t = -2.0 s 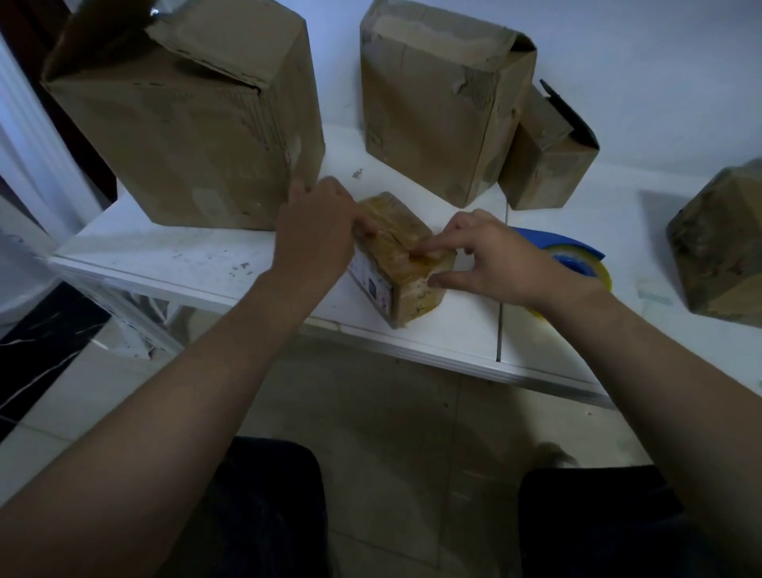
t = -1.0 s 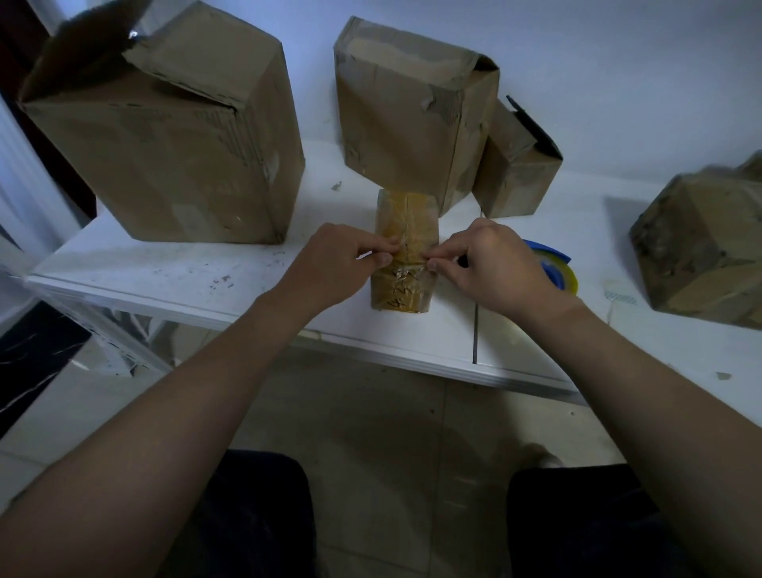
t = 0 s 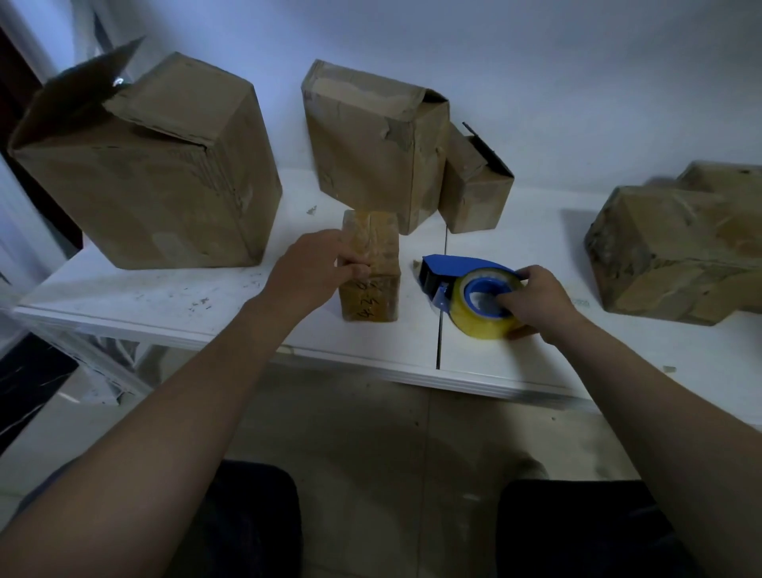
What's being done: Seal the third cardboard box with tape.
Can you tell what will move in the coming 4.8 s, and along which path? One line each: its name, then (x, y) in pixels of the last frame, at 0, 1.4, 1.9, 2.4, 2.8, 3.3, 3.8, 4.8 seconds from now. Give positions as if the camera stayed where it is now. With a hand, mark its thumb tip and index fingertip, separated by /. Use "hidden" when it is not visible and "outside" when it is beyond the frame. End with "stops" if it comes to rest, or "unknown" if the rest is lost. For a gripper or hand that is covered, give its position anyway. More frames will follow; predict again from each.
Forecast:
blue tape dispenser with tape roll: (474, 294) (451, 243) (437, 229) (432, 245) (437, 256) (467, 249) (476, 260) (457, 259)
left hand: (369, 263)/(364, 256) (340, 259)/(339, 260) (368, 226)/(397, 252) (355, 257)/(354, 268) (356, 254)/(350, 269) (333, 247)/(333, 261) (326, 258)/(327, 268) (330, 254)/(337, 259)
right hand: (494, 301)/(514, 278) (480, 260)/(472, 198) (474, 250)/(465, 181) (476, 258)/(456, 184) (480, 266)/(457, 205) (508, 261)/(488, 209) (515, 278)/(497, 230) (497, 278)/(477, 232)

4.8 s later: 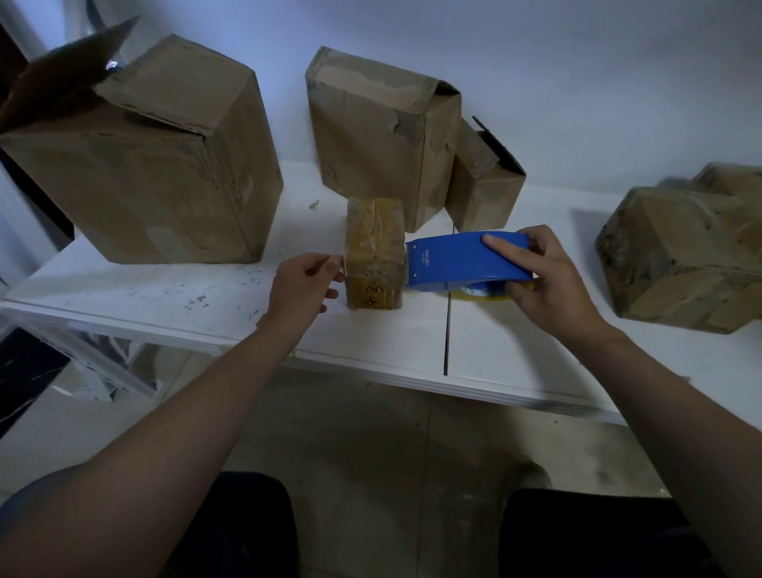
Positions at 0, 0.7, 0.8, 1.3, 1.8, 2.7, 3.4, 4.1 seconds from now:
blue tape dispenser with tape roll: (470, 262) (458, 265) (459, 265) (449, 266) (469, 266) (483, 271) (461, 271) (470, 287)
left hand: (335, 253)/(342, 258) (333, 253)/(336, 265) (336, 258)/(333, 262) (381, 240)/(331, 225) (356, 235)/(360, 242) (361, 233)/(362, 241) (357, 236)/(357, 241) (356, 236)/(357, 246)
right hand: (508, 281)/(490, 233) (494, 284)/(476, 236) (496, 283)/(478, 235) (485, 285)/(468, 237) (505, 290)/(493, 240) (521, 293)/(508, 241) (477, 269)/(457, 225) (508, 279)/(474, 255)

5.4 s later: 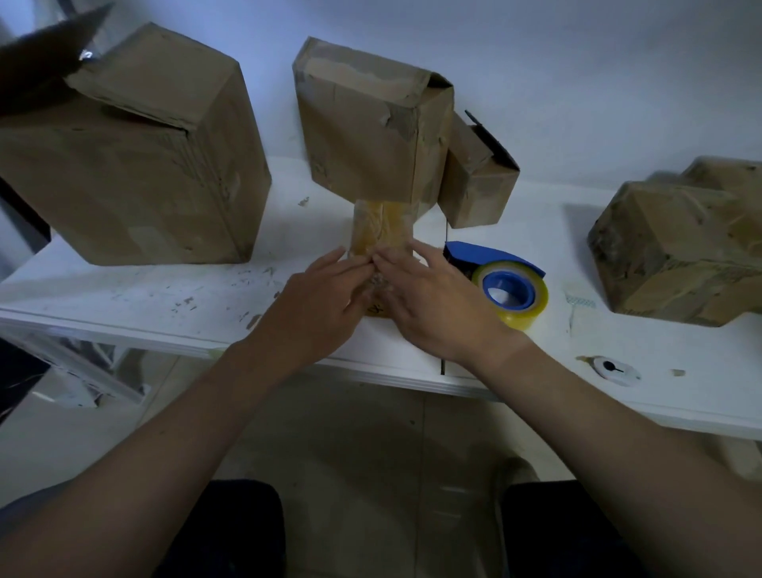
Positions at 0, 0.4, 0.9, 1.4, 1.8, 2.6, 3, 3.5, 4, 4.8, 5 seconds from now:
small yellow-taped cardboard box: (382, 244) (382, 255) (383, 254) (377, 269) (378, 279) (378, 282) (378, 282) (377, 280) (366, 267) stops
left hand: (374, 284)/(376, 259) (365, 277)/(359, 244) (376, 267)/(363, 242) (358, 276)/(357, 279) (384, 280)/(374, 252) (364, 318)/(368, 262) (344, 306)/(366, 263) (357, 303)/(366, 257) (348, 297)/(356, 252) (359, 292)/(354, 247) (345, 289)/(348, 241)
right hand: (383, 288)/(378, 263) (399, 283)/(398, 248) (388, 274)/(413, 240) (407, 255)/(399, 294) (392, 269)/(375, 268) (395, 308)/(377, 269) (398, 311)/(378, 267) (388, 317)/(371, 269) (392, 284)/(376, 264) (373, 295)/(379, 274) (363, 293)/(376, 277)

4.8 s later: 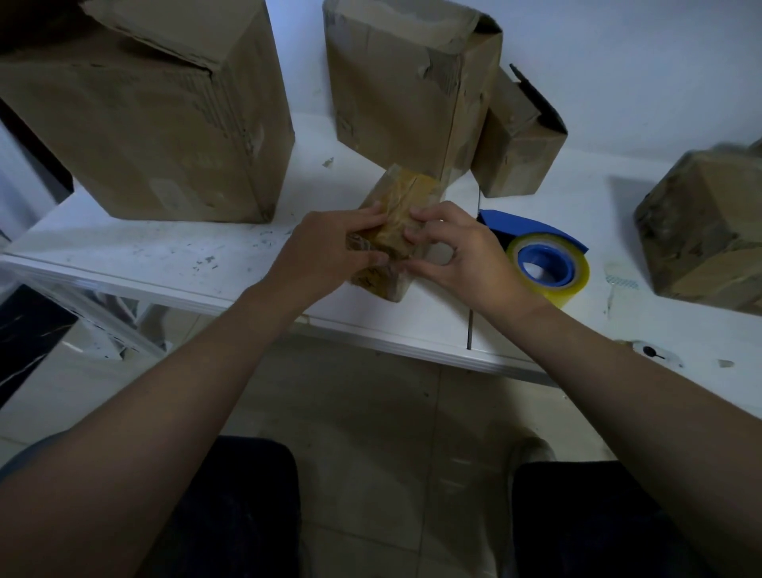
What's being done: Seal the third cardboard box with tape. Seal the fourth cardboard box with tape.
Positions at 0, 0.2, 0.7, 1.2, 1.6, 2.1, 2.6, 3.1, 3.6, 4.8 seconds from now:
small yellow-taped cardboard box: (394, 232) (393, 232) (393, 232) (390, 228) (391, 228) (451, 194) (705, 114) (645, 170) (647, 168) hidden
small plain brown cardboard box: (519, 138) (519, 138) (519, 138) (519, 138) (519, 138) (519, 138) (519, 138) (519, 138) (519, 138) (589, 132)
left hand: (387, 258)/(384, 210) (372, 254)/(377, 203) (369, 246)/(376, 199) (366, 226)/(370, 226) (375, 228)/(371, 235) (431, 218)/(414, 194) (663, 128)/(653, 123) (624, 171)/(605, 171) (588, 168)/(595, 136) (501, 140)/(494, 85)
right hand: (402, 262)/(409, 240) (392, 259)/(406, 244) (394, 263)/(408, 245) (397, 246)/(409, 246) (402, 247)/(414, 209) (469, 223)/(473, 202) (712, 145)/(716, 142) (668, 180)/(682, 179) (635, 158)/(633, 128) (654, 64)/(651, 81)

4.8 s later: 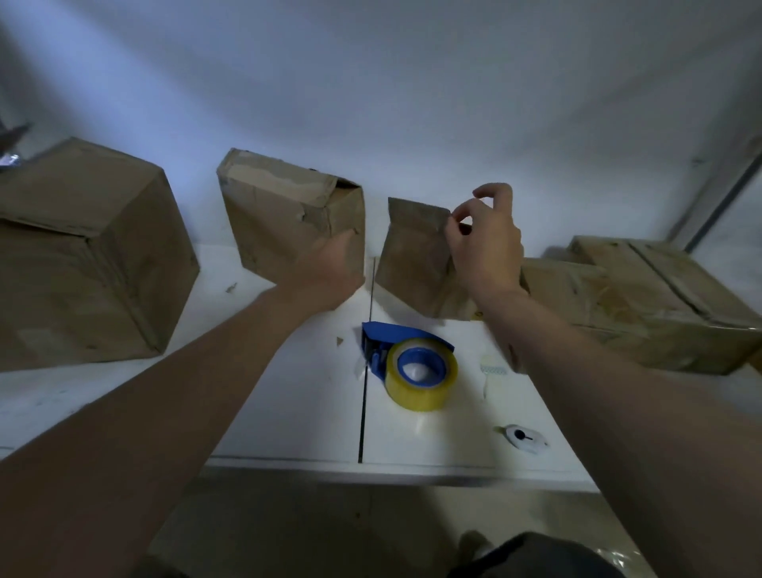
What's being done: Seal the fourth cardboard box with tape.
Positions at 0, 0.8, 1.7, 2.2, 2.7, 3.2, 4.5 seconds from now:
blue tape dispenser with tape roll: (412, 365) (412, 365) (412, 365) (408, 369) (387, 277) (321, 281) (297, 294)
small plain brown cardboard box: (426, 260) (259, 366) (279, 353) (292, 354) (307, 354) (303, 354) (297, 360)
left hand: (359, 271)/(350, 231) (203, 348)/(154, 292) (272, 335)/(266, 316) (278, 334)/(278, 316) (293, 332)/(293, 311) (268, 296)/(280, 311) (233, 303)/(227, 312)
right hand: (453, 216)/(456, 226) (326, 334)/(323, 333) (330, 335)/(318, 310) (427, 372)/(445, 354) (408, 304)/(414, 238) (366, 297)/(342, 244) (352, 297)/(322, 248)

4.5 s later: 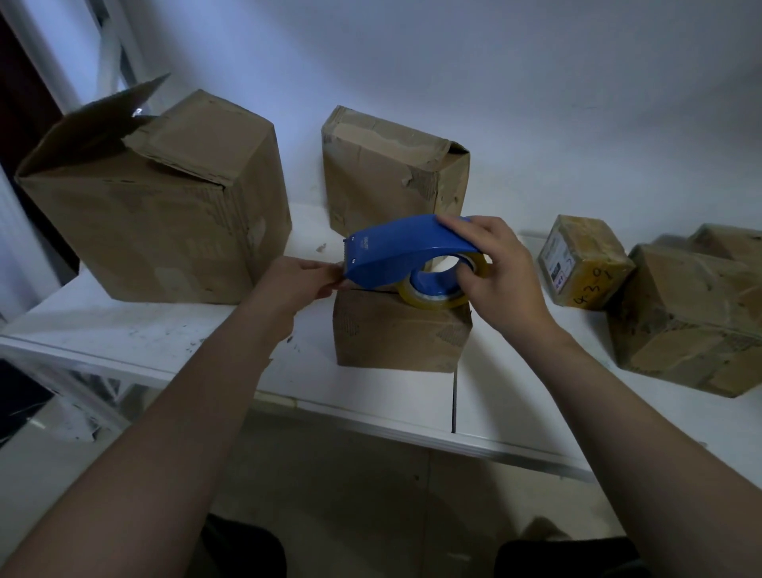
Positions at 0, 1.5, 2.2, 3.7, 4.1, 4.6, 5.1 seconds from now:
blue tape dispenser with tape roll: (417, 259) (420, 263) (420, 264) (431, 264) (450, 265) stops
small plain brown cardboard box: (400, 324) (400, 324) (401, 325) (382, 317) (390, 319) stops
left hand: (350, 262)/(343, 269) (332, 289)/(338, 298) (360, 298)/(356, 269) (376, 305)/(346, 265) (381, 309)/(352, 266) (390, 316)/(360, 266) (405, 322)/(366, 265)
right hand: (466, 268)/(445, 214) (472, 265)/(440, 222) (473, 268)/(441, 221) (480, 268)/(453, 219) (500, 269)/(468, 223) stops

